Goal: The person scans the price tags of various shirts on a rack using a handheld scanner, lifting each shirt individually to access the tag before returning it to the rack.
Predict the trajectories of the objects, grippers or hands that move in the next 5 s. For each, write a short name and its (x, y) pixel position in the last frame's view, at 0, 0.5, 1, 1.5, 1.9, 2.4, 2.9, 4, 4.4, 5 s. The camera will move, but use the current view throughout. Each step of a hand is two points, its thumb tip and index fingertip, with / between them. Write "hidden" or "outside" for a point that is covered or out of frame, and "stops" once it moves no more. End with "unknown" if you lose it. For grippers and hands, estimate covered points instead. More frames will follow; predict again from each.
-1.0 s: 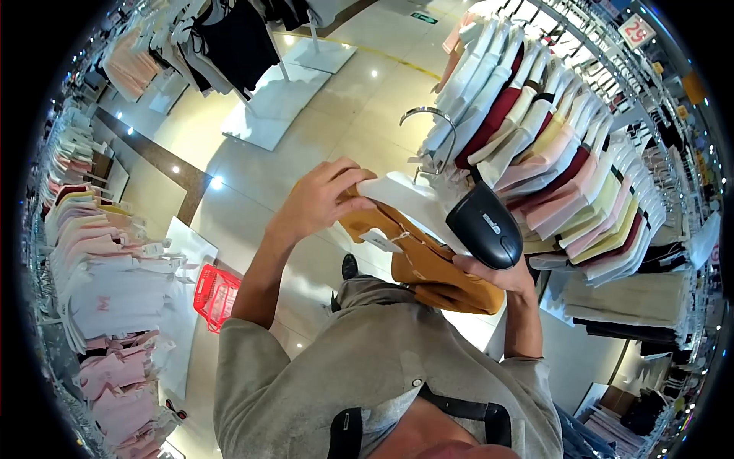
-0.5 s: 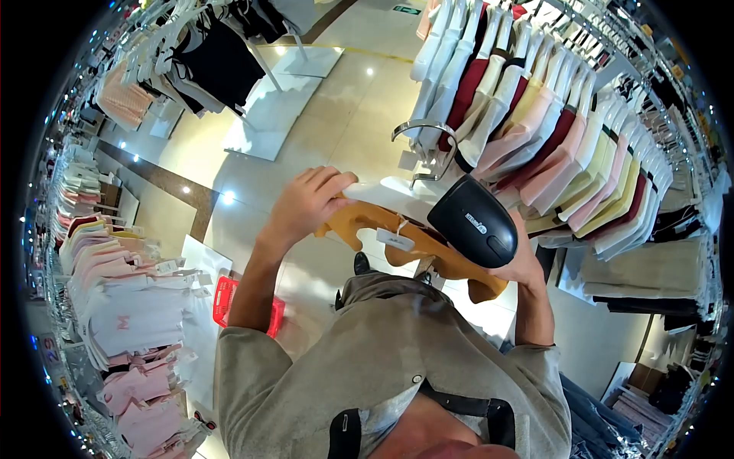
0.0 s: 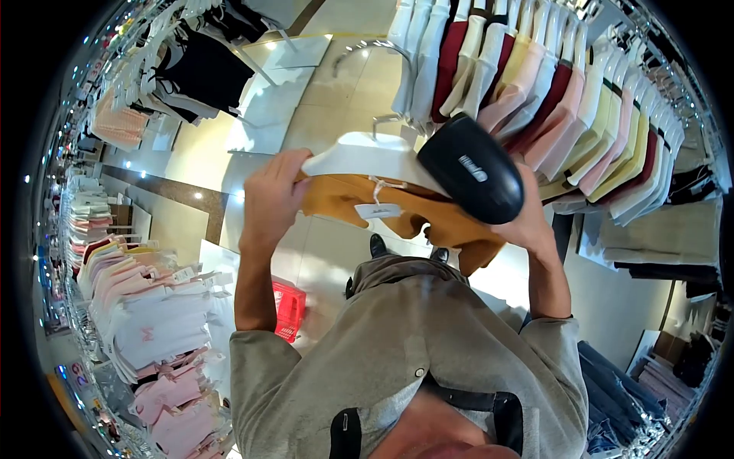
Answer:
mustard shirt on white hanger: (401, 209) (315, 161) (270, 112) (255, 93) (256, 95) (262, 89) (262, 93) (385, 193) (373, 191) (345, 194)
black handheld barcode scanner: (473, 170) (520, 200) (443, 226) (444, 218) (427, 206) (419, 202) (412, 204) (390, 259) (392, 244) (424, 221)
left hand: (305, 179)/(306, 155) (192, 164)/(181, 147) (96, 139)/(93, 130) (65, 127)/(64, 121) (62, 125)/(64, 113) (66, 120)/(67, 110) (65, 125)/(65, 117) (365, 238)/(352, 210) (359, 229)/(350, 205) (341, 214)/(332, 202)
right hand: (474, 217)/(474, 156) (494, 213)/(504, 199) (445, 240)/(445, 227) (448, 231)/(450, 220) (435, 219)/(433, 207) (423, 214)/(425, 202) (419, 212)/(418, 194) (403, 272)/(373, 246) (404, 259)/(379, 227) (430, 253)/(422, 220)

